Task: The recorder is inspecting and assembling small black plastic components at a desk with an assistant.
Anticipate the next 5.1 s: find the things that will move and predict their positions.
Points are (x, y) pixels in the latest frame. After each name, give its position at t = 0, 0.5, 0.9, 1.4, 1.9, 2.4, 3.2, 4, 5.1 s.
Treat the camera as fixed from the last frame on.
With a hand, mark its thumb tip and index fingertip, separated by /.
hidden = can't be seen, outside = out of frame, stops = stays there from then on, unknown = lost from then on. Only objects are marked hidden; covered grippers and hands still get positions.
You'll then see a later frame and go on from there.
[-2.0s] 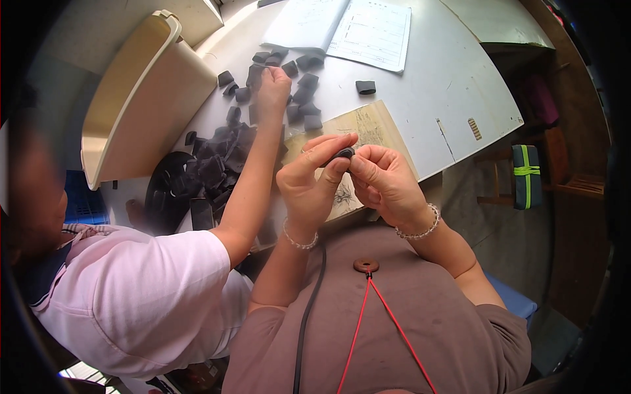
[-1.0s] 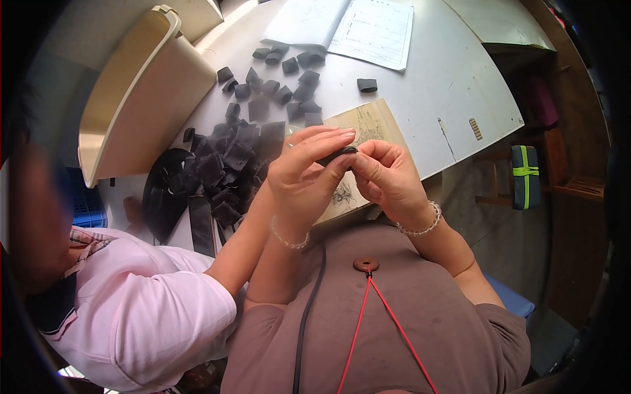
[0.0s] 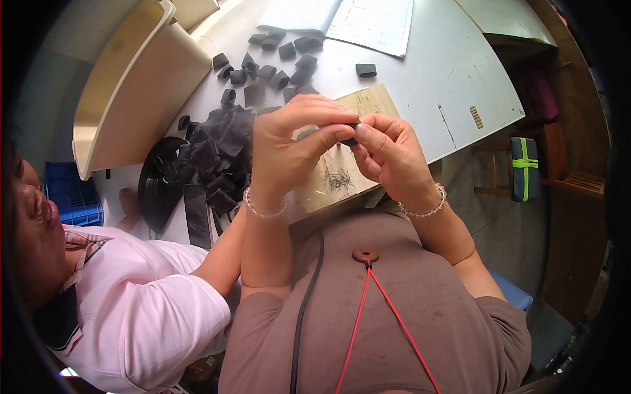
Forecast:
small black sleeve piece: (350, 134) (354, 132) (349, 134) (346, 135) (343, 133) (358, 131) (366, 134) (368, 139) (365, 133)
left hand: (349, 132)/(346, 117) (352, 134)/(354, 117) (352, 140)/(348, 121) (352, 141)/(350, 125) (351, 142)/(346, 120) (361, 137)/(346, 88) (354, 138)/(354, 121) (361, 144)/(360, 125) (361, 138)/(361, 121)
right hand: (361, 127)/(356, 141) (369, 123)/(359, 128) (366, 130)/(360, 141) (366, 134)/(361, 146) (364, 135)/(360, 143) (366, 140)/(364, 117) (365, 140)/(370, 126) (361, 141)/(365, 133) (361, 137)/(364, 129)

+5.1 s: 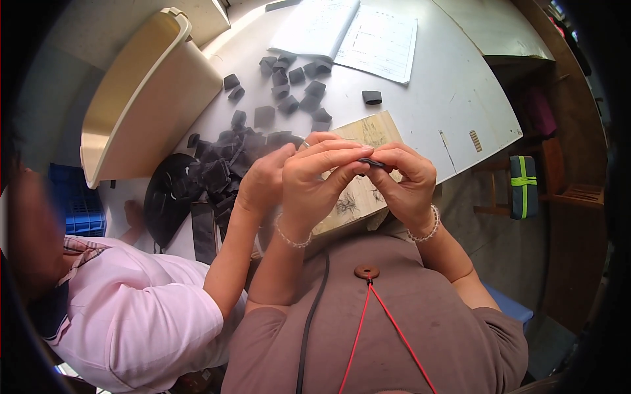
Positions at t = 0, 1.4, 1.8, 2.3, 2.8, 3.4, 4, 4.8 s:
small black sleeve piece: (371, 163) (314, 90) (300, 77) (280, 67) (269, 70) (318, 74) (384, 90) (384, 90)
small black sleeve piece: hidden (323, 193) (323, 193) (323, 193) (323, 193) (323, 193) (326, 192) (353, 170)
left hand: (367, 167)/(367, 152) (307, 93)/(308, 86) (289, 81)/(289, 72) (268, 71)/(270, 63) (256, 70)/(261, 64) (276, 101)/(274, 96) (322, 200)/(316, 195) (332, 156)/(339, 131)
right hand: (367, 166)/(370, 159) (327, 87)/(325, 87) (316, 77)/(314, 74) (286, 61)/(286, 60) (289, 66)/(287, 64) (323, 80)/(322, 81) (392, 96)/(401, 94) (369, 170)/(360, 172)

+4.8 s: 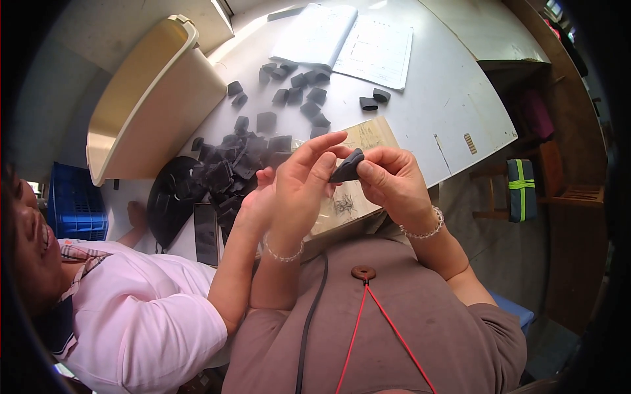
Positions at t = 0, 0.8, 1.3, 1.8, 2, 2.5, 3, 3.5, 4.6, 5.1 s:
small black sleeve piece: (347, 166) (350, 154) (345, 160) (348, 160) (354, 163) (355, 164) (355, 164) (345, 167) stops
left hand: (329, 155)/(336, 133) (344, 147)/(342, 127) (363, 169)/(354, 141) (360, 166)/(357, 150) (360, 169)/(356, 155) (359, 171)/(354, 151) (359, 172)/(357, 154) (365, 171)/(360, 157) (364, 170)/(361, 155) (351, 175)/(344, 151)

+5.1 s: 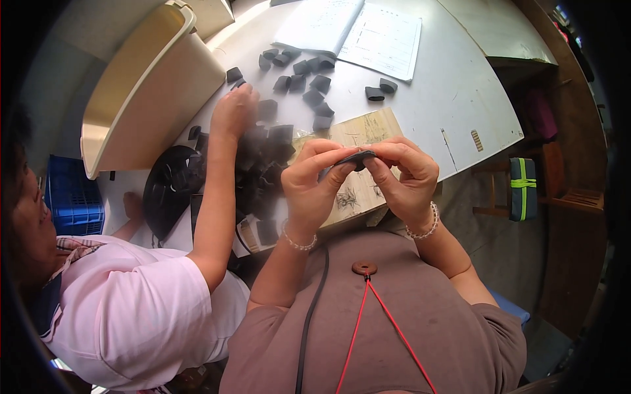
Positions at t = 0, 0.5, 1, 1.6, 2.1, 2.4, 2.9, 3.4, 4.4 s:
small black sleeve piece: (353, 161) (373, 157) (375, 162) (374, 163) (377, 159) (351, 156) (356, 156) (353, 147) (327, 102)
left hand: (357, 170)/(350, 143) (373, 164)/(370, 140) (372, 167)/(372, 145) (371, 165)/(370, 143) (365, 165)/(366, 143) (338, 162)/(346, 144) (342, 164)/(345, 149) (339, 146)/(344, 138) (321, 109)/(319, 102)
right hand: (366, 162)/(368, 150) (369, 166)/(373, 155) (368, 167)/(375, 160) (367, 167)/(372, 162) (371, 163)/(378, 154) (357, 158)/(358, 144) (359, 160)/(359, 148) (358, 152)/(359, 138) (348, 96)/(340, 96)

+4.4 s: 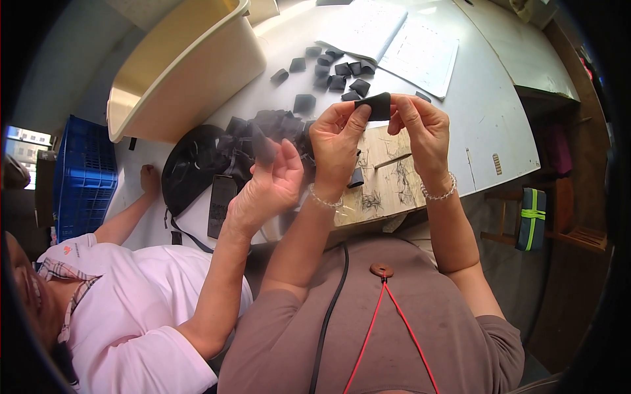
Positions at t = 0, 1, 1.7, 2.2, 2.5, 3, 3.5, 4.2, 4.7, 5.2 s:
small black sleeve piece: (374, 106) (375, 88) (391, 91) (394, 93) (427, 94) (423, 99) stops
small black sleeve piece: hidden hidden hidden hidden hidden (347, 177) (359, 162) (383, 121) (436, 133) (446, 146)
left hand: (367, 111)/(365, 104) (344, 135)/(359, 133) (391, 133)/(402, 130) (382, 139)/(398, 140) (379, 142)/(388, 142) (382, 162)/(392, 156) (382, 154)/(390, 148) (317, 131)/(322, 126) (353, 169)/(359, 141) (375, 166)/(376, 139)
right hand: (395, 104)/(386, 102) (382, 98)/(377, 99) (388, 98)/(385, 96) (402, 102)/(397, 100) (433, 102)/(430, 101) (433, 110)/(451, 108) (401, 136)/(401, 127) (380, 135)/(372, 127) (443, 132)/(428, 119) (450, 149)/(434, 136)

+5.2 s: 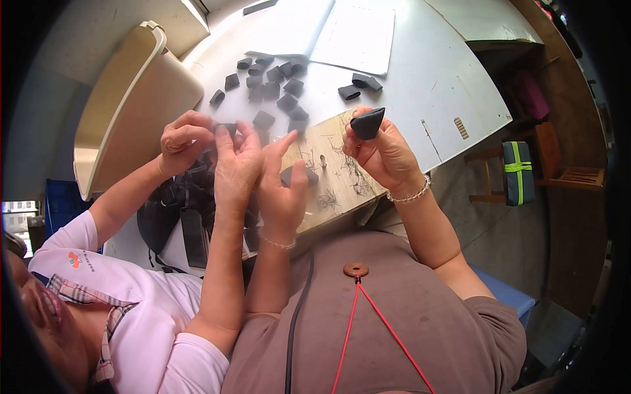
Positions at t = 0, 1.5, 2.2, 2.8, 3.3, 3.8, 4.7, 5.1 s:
small black sleeve piece: (367, 124) (312, 154) (316, 148) (307, 149) (317, 144) (308, 155) (294, 173) (294, 173)
left hand: (300, 164)/(294, 137) (312, 159)/(296, 142) (283, 152)/(287, 134) (243, 158)/(259, 170) (293, 156)/(291, 157) (269, 132)/(264, 146) (314, 152)/(309, 167) (313, 147)/(307, 162)
right hand: (373, 126)/(356, 117) (333, 155)/(324, 156) (329, 146)/(327, 153) (328, 147)/(326, 157) (331, 140)/(327, 148) (361, 132)/(348, 139) (400, 124)/(393, 127) (397, 127)/(391, 129)

